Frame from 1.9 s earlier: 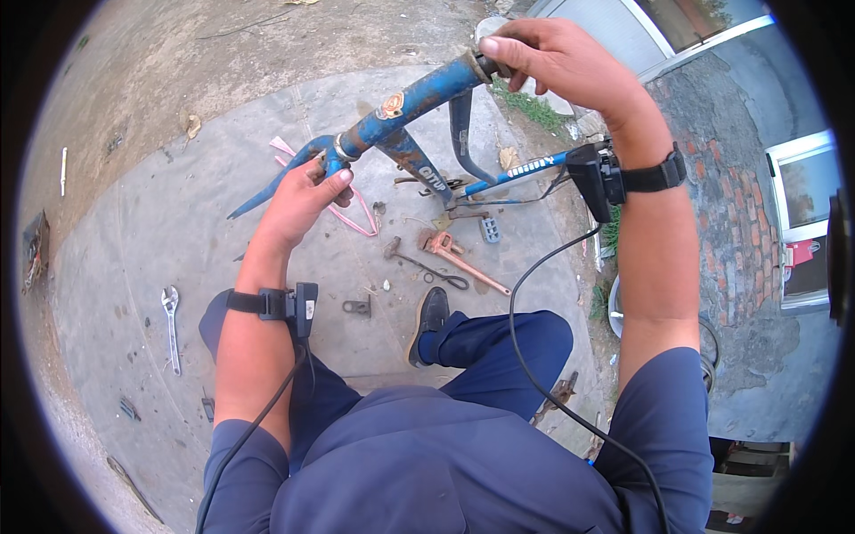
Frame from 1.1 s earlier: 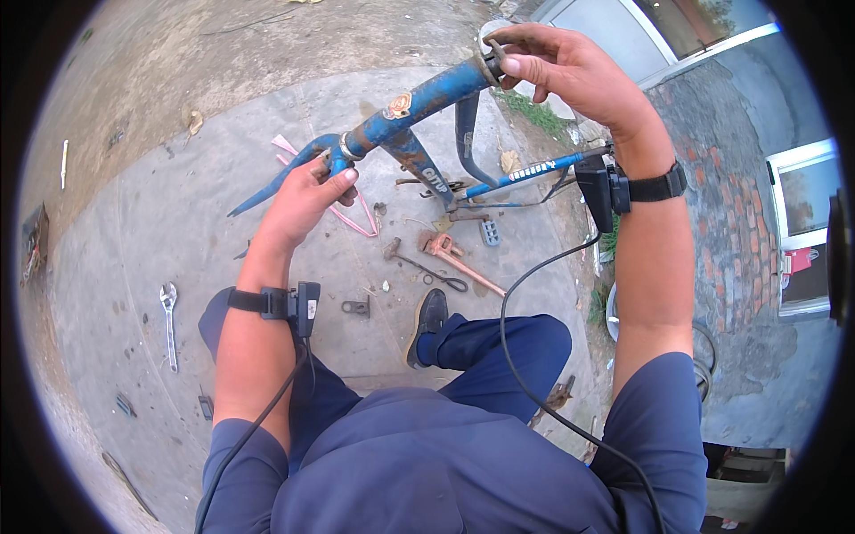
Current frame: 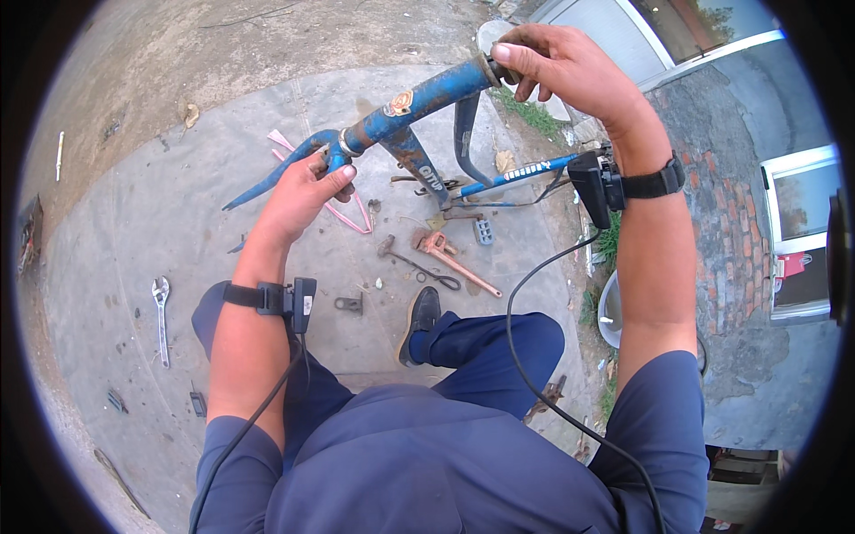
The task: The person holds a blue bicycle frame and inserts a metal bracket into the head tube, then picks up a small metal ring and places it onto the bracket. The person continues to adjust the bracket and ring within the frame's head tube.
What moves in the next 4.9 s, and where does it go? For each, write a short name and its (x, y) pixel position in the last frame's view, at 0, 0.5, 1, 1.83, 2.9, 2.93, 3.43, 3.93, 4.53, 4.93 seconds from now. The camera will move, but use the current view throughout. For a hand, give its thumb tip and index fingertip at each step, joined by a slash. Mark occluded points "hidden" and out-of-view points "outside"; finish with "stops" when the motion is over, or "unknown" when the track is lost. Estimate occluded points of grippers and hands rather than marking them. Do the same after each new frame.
right hand: (489, 54)/(499, 60) (488, 57)/(500, 60) (502, 86)/(487, 35) (511, 84)/(487, 34) (516, 84)/(491, 35) (516, 83)/(492, 35) (512, 83)/(490, 35) (496, 55)/(500, 51) (507, 77)/(492, 40) (508, 78)/(491, 41)

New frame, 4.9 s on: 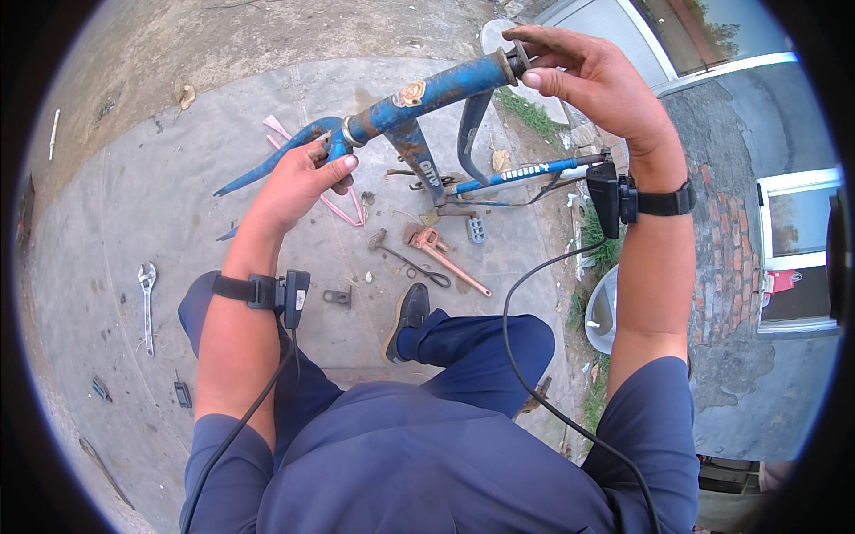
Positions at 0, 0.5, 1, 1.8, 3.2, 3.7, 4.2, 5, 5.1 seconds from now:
right hand: (523, 78)/(508, 38) (518, 56)/(510, 39) (524, 63)/(507, 43) (511, 69)/(513, 43) (517, 72)/(510, 37) (511, 75)/(507, 37) (511, 73)/(510, 40) (518, 79)/(508, 39) (508, 73)/(507, 43)

